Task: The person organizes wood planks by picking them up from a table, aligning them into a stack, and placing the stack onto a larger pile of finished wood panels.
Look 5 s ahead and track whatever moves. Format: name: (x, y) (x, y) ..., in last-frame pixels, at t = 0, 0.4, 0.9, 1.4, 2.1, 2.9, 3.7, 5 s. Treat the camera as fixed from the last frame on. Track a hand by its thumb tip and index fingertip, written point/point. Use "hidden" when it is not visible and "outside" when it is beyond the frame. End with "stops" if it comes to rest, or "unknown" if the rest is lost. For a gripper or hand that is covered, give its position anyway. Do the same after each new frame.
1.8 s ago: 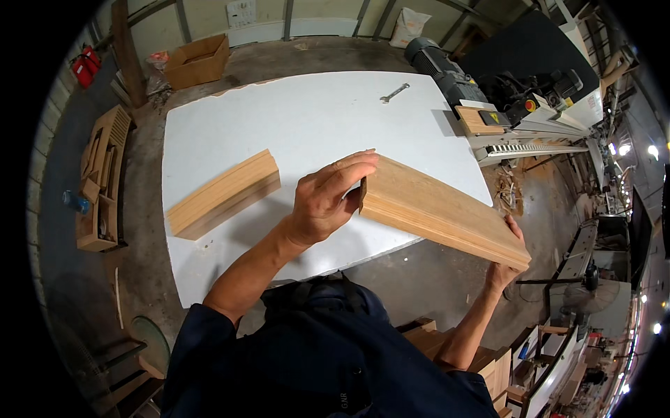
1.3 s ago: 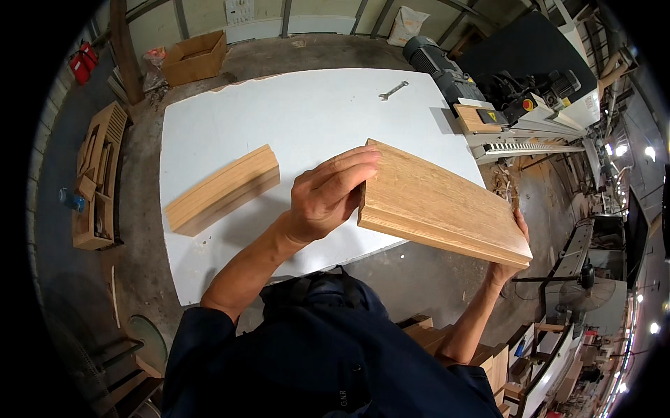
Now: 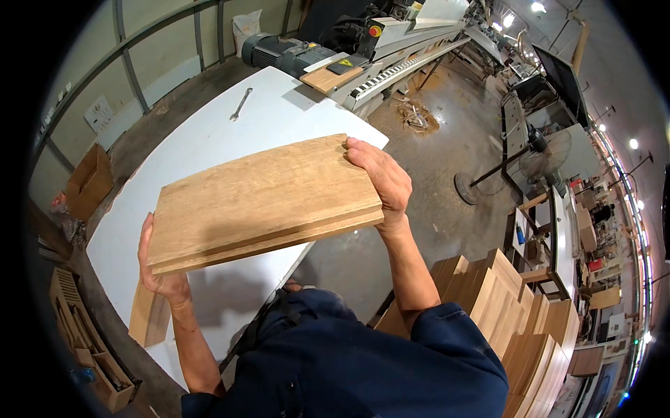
small stack of wood planks: (264, 203) (263, 204) (253, 201) (250, 204) (256, 208) (256, 197) (251, 188) (247, 191)
left hand: (176, 247)/(150, 225) (178, 247)/(151, 223) (170, 237)/(162, 221) (168, 235)/(161, 212) (176, 241)/(166, 214) (194, 235)/(181, 207) (172, 197)/(180, 179) (151, 195)/(164, 181)
right hand: (348, 175)/(353, 152) (346, 176)/(350, 153) (336, 200)/(340, 178) (335, 206)/(331, 188) (342, 212)/(336, 183) (351, 198)/(347, 183) (350, 151)/(340, 138) (339, 145)/(328, 137)

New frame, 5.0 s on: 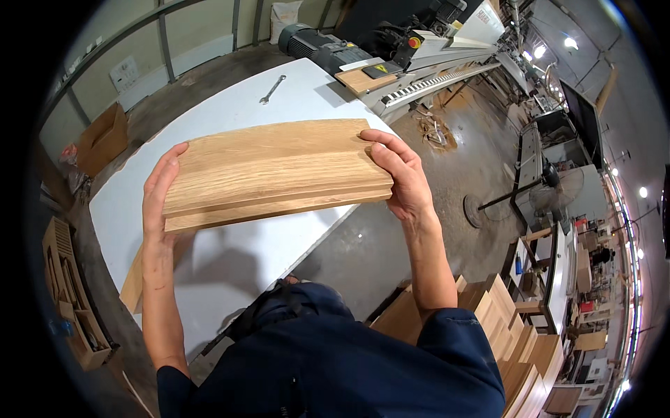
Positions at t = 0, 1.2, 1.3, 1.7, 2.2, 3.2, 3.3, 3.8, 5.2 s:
small stack of wood planks: (276, 173) (283, 166) (286, 163) (285, 150) (281, 171) (270, 181) stops
left hand: (173, 159)/(189, 147) (185, 178)/(202, 146) (190, 185)/(201, 144) (199, 166)/(204, 184) (202, 179)/(212, 197) (199, 188)/(204, 192) (180, 189)/(192, 184) (176, 194)/(185, 187) (170, 215)/(177, 195)
right hand: (376, 146)/(365, 136) (396, 138)/(376, 138) (402, 136)/(378, 136) (402, 148)/(379, 157) (384, 166)/(368, 171) (377, 176)/(366, 168) (365, 173)/(353, 161) (365, 182)/(357, 158) (366, 198)/(363, 165)

